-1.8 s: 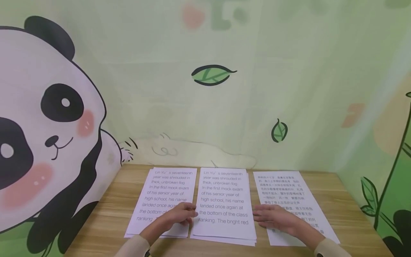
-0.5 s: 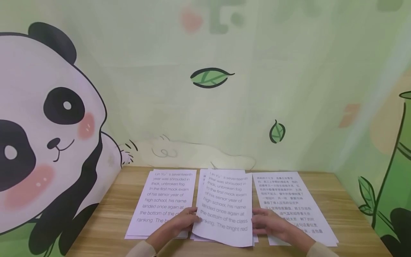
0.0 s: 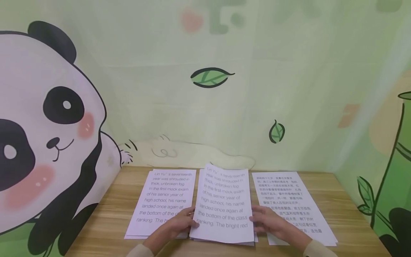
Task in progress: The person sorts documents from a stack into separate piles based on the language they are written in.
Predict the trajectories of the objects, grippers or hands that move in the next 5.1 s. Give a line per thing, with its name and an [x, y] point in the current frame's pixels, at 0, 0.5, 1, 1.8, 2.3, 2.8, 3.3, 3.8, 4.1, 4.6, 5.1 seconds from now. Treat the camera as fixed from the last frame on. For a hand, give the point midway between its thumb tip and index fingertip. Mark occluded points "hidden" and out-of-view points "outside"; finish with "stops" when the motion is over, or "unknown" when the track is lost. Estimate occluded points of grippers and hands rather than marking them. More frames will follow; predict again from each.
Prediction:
white sheet with English text: [223, 203] [218, 194] [204, 191] [179, 192] [171, 201] [167, 201] stops
left hand: [196, 209] [189, 204] [177, 200] [153, 199] [148, 205] [139, 206] [144, 199] [189, 202] [195, 201] stops
right hand: [244, 206] [240, 199] [227, 196] [202, 195] [196, 199] [191, 200] [208, 200] [241, 198] [248, 199] stops

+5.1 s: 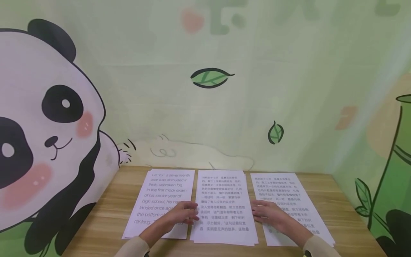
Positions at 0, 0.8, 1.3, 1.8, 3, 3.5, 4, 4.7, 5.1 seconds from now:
white sheet with Chinese text: [222, 204] [221, 206] [219, 206] [221, 204] [235, 202] [256, 199] [280, 201] [285, 208] [284, 208]
left hand: [196, 203] [195, 204] [195, 204] [193, 203] [205, 204] [225, 201] [248, 199] [255, 206] [255, 206]
right hand: [247, 200] [245, 198] [241, 204] [243, 204] [258, 200] [277, 203] [298, 204] [302, 203] [308, 204]

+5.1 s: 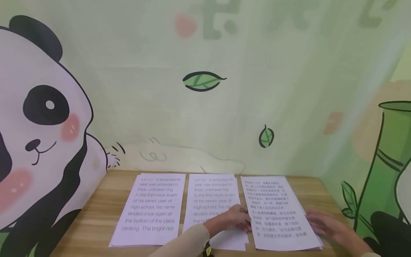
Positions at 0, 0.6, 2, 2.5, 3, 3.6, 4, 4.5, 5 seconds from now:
white sheet with English text: [214, 209] [214, 209] [214, 209] [213, 209] [215, 209] [215, 204] [209, 203] [191, 202] [170, 201]
left hand: [246, 210] [229, 203] [185, 206] [185, 204] [186, 209] [185, 208] [179, 207] [161, 208] [141, 205]

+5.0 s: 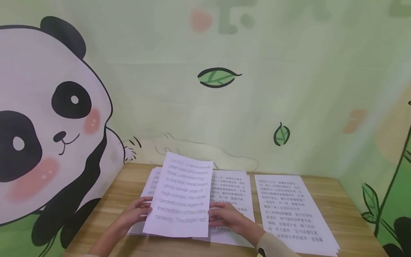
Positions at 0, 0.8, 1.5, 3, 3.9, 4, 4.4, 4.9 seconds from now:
white sheet with English text: [182, 196] [167, 200] stops
left hand: [155, 198] [141, 198] [161, 193] [197, 204] [197, 204] [197, 204] [199, 201] [199, 206]
right hand: [205, 203] [191, 204] [212, 207] [247, 201] stops

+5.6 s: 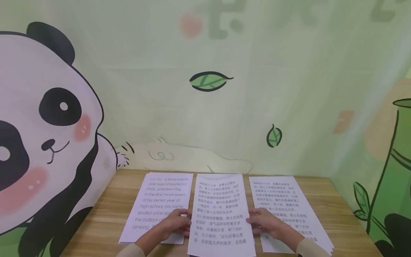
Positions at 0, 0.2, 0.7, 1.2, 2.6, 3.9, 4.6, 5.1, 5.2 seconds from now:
white sheet with Chinese text: [221, 216] [222, 214] [223, 210] [230, 210] [286, 213] [290, 213] [285, 213] stops
left hand: [192, 212] [192, 211] [194, 210] [201, 210] [253, 215] [255, 208] [225, 203] [198, 201] [193, 202]
right hand: [242, 209] [242, 207] [245, 204] [251, 204] [303, 206] unknown

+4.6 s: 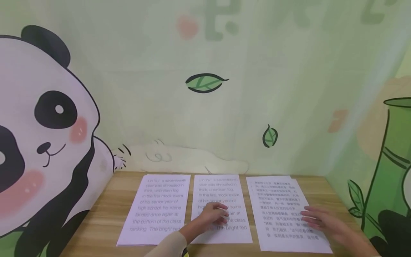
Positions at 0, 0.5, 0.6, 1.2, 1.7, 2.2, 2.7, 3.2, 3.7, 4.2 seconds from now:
left hand: [223, 203] [196, 201] [191, 203] [188, 209] [190, 209] [192, 207] [192, 208] [188, 208] [188, 208] [191, 205]
right hand: [295, 205] [269, 205] [264, 206] [248, 210] [244, 211] [242, 211] [242, 211] [243, 209] [240, 207] [242, 204]

